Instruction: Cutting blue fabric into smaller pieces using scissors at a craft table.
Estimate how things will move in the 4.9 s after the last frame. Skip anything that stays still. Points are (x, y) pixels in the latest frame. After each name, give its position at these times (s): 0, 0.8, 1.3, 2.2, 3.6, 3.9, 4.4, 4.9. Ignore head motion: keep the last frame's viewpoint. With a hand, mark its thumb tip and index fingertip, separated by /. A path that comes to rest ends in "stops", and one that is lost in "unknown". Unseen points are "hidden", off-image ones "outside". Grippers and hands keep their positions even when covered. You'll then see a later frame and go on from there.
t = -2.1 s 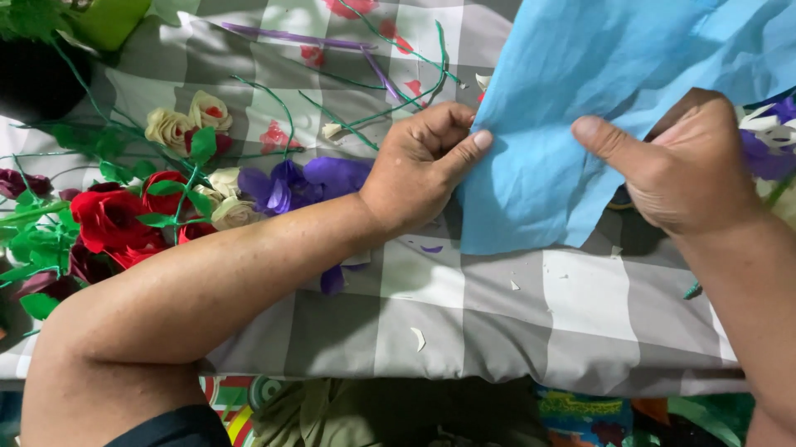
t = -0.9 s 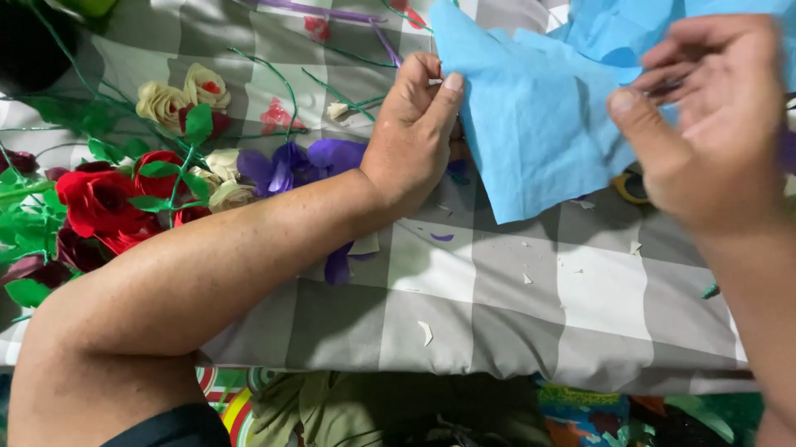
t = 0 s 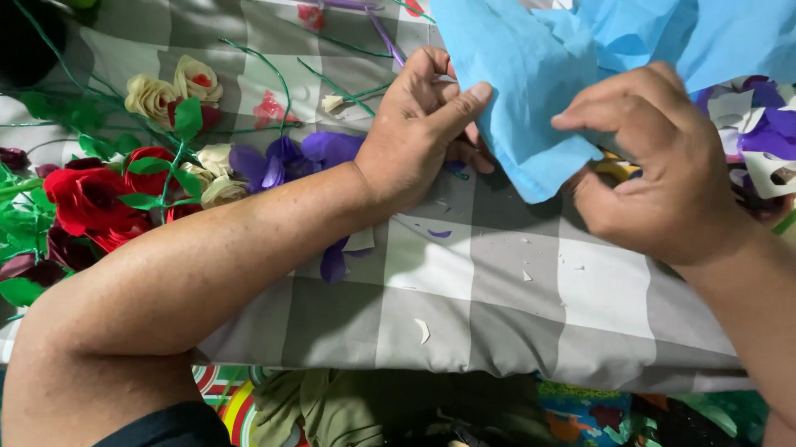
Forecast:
light blue fabric piece: (529, 93) (533, 85) (524, 76) (530, 72) (533, 112) (539, 104) (503, 78) (507, 92)
left hand: (482, 87)/(464, 81) (505, 106)/(457, 84) (540, 171)/(542, 166) (521, 161)/(521, 170) (518, 141)/(525, 129) (513, 128)/(471, 154) (486, 83)/(495, 108) (490, 88)/(483, 101)
right hand: (573, 150)/(558, 130) (585, 143)/(588, 160) (557, 177)/(579, 166) (546, 188)/(568, 162) (561, 151)/(579, 146) (604, 144)/(614, 137) (533, 243)/(543, 194) (671, 174)/(689, 158)

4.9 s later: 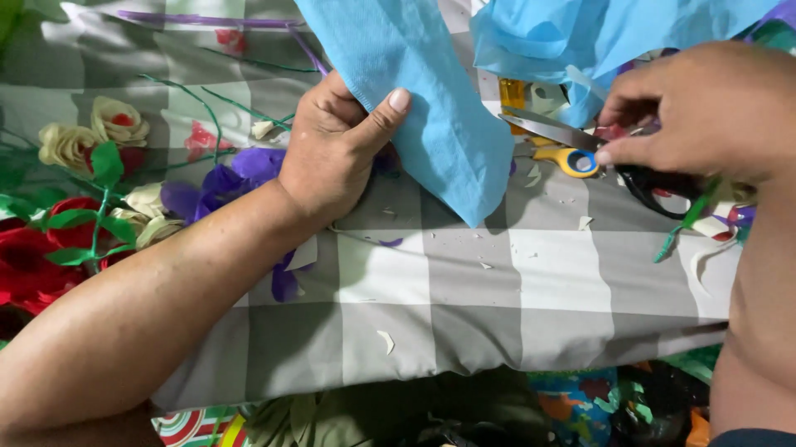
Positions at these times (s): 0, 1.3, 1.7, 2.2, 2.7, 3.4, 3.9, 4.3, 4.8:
light blue fabric piece: (423, 99) (479, 118) (478, 106) (490, 110) (506, 167) (483, 129) (490, 99) (504, 147) (541, 85)
left hand: (404, 98)/(403, 110) (451, 150)/(461, 125) (433, 130)/(418, 147) (421, 120)/(429, 104) (414, 136)/(431, 140) (426, 134)/(400, 78) (428, 133)/(407, 139) (455, 183)/(459, 165) (409, 134)/(423, 136)
right hand: (603, 154)/(617, 136) (494, 164)/(485, 112) (501, 142)/(536, 127) (521, 103)/(523, 66) (520, 119)/(536, 138) (506, 150)/(512, 59) (529, 110)/(561, 32) (502, 161)/(521, 69) (598, 167)/(590, 139)

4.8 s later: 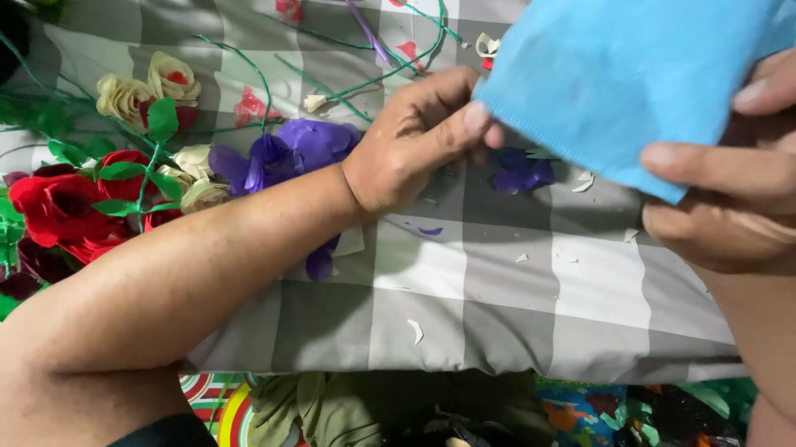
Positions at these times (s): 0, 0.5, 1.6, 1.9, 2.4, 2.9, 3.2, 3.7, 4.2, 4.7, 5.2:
light blue fabric piece: (622, 81) (498, 88) (495, 78) (496, 80) (482, 68) (474, 75) (473, 72) (462, 63) (444, 45) (405, 24) (407, 21)
large black-handled scissors: hidden hidden (670, 162) (670, 162) (657, 153) (747, 119) (663, 135) (652, 143) (605, 140) (554, 155) (570, 139)
left hand: (481, 116)/(489, 121) (490, 119)/(472, 68) (474, 81)/(470, 83) (477, 88)/(474, 90) (464, 73)/(470, 77) (449, 66)/(463, 50) (447, 64)/(459, 45) (433, 54)/(448, 28) (408, 32)/(424, 11) outside outside
right hand: (660, 175)/(660, 144) (578, 138)/(564, 117) (652, 133)/(665, 126) (654, 156)/(668, 137) (661, 168)/(685, 159) (746, 83)/(729, 107) (662, 112)/(671, 151) (566, 166)/(546, 152) (623, 218)/(557, 175) (604, 230)/(524, 211) (618, 216)/(532, 198)

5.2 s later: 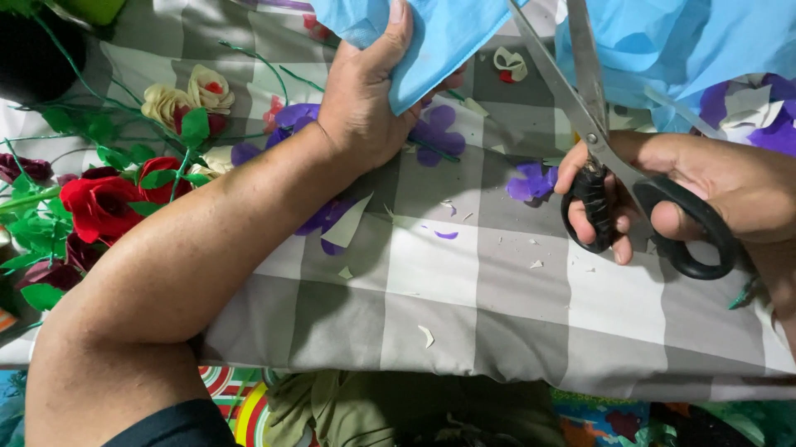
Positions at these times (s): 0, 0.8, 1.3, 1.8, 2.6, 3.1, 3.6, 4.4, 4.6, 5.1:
light blue fabric piece: (435, 31) (473, 57) (462, 52) (491, 73) (481, 69) (462, 64) (482, 67) (500, 74) stops
large black-handled scissors: (595, 140) (589, 129) (563, 136) (577, 131) (555, 141) (560, 141) (578, 130) (598, 133) (593, 139) (601, 116)
left hand: (401, 7)/outside (441, 37)/(465, 10) (436, 37)/(456, 9) (468, 71)/(484, 54) (454, 57)/(471, 33) (448, 49)/(466, 31) (458, 59)/(470, 38) (478, 76)/(484, 47) (480, 79)/(485, 44) (480, 78)/(485, 78)
right hand: (643, 218)/(555, 202) (640, 211)/(544, 180) (609, 217)/(542, 186) (625, 207)/(532, 175) (560, 233)/(519, 176) (617, 242)/(544, 162) (612, 217)/(553, 159) (614, 209)/(579, 151) (606, 213)/(584, 150) (590, 186)/(589, 125)

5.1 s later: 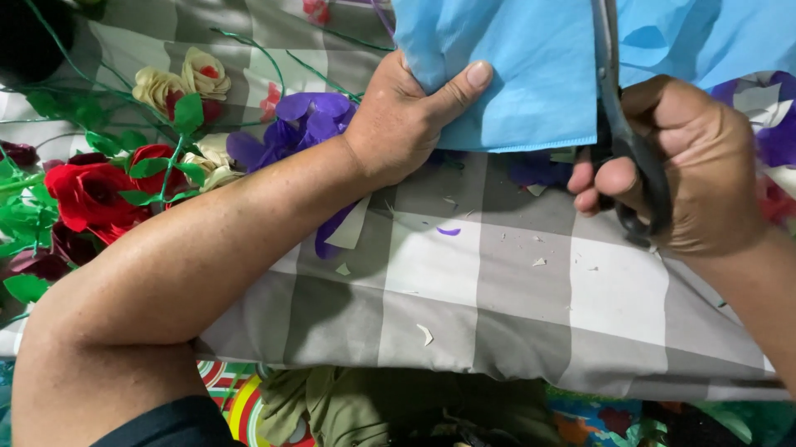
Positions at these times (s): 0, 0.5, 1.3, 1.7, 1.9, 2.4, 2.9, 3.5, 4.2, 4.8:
light blue fabric piece: (510, 68) (506, 69) (541, 92) (547, 104) (545, 112) (523, 153) (532, 150) (529, 175) (529, 115) (542, 135)
large black-handled scissors: (612, 112) (650, 61) (612, 94) stops
left hand: (486, 69)/(491, 69) (481, 73)/(486, 77) (503, 115)/(497, 117) (512, 133)/(493, 139) (510, 140)/(496, 148) (498, 133)/(505, 130) (493, 108)/(511, 123) (517, 171)/(512, 109) (515, 130)/(490, 149) (530, 168)/(520, 157)
right hand: (597, 184)/(596, 121) (618, 112)/(681, 34) (640, 131)/(649, 45) (564, 160)/(571, 91) (566, 156)/(601, 157) (613, 148)/(579, 151) (624, 131)/(582, 141) (543, 155)/(558, 158) (577, 123)/(595, 161) (568, 129)/(559, 122)

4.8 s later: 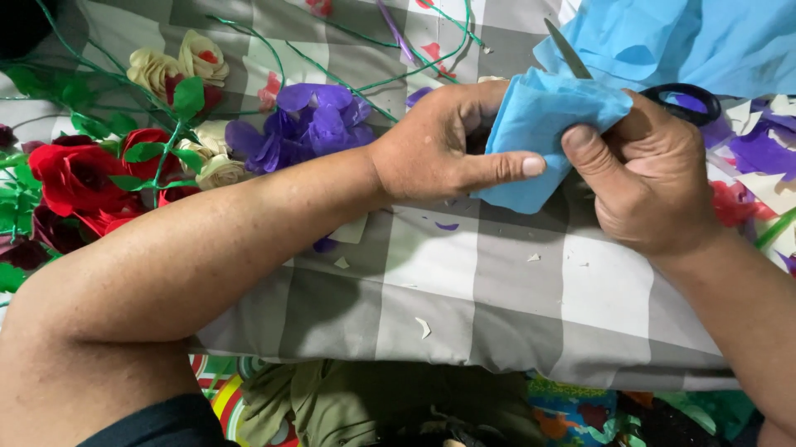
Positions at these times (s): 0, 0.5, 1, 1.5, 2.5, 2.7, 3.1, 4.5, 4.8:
light blue fabric piece: (547, 134) (477, 53) (473, 56) (477, 62) (485, 63) (486, 66) (478, 66) (465, 47) (458, 45)
large black-handled scissors: (641, 99) (641, 99) (641, 99) (641, 99) (641, 99) (641, 99) (645, 92) (620, 125) (721, 66)
translucent hot glue stick: (657, 126) (657, 126) hidden hidden (758, 169) (779, 178) (731, 224) stops
left hand: (539, 164)/(527, 153) (467, 36)/(481, 51) (462, 31)/(481, 47) (469, 36)/(489, 49) (481, 44)/(492, 69) (481, 45)/(490, 67) (471, 42)/(479, 64) (451, 26)/(469, 38) (441, 15)/(460, 28)
right hand: (571, 129)/(561, 123) (628, 139)/(645, 107) (628, 169)/(647, 115) (623, 168)/(657, 114) (700, 134)/(731, 149) (746, 131)/(784, 110) (632, 166)/(660, 86) (673, 167)/(660, 107) (736, 44)/(695, 50)

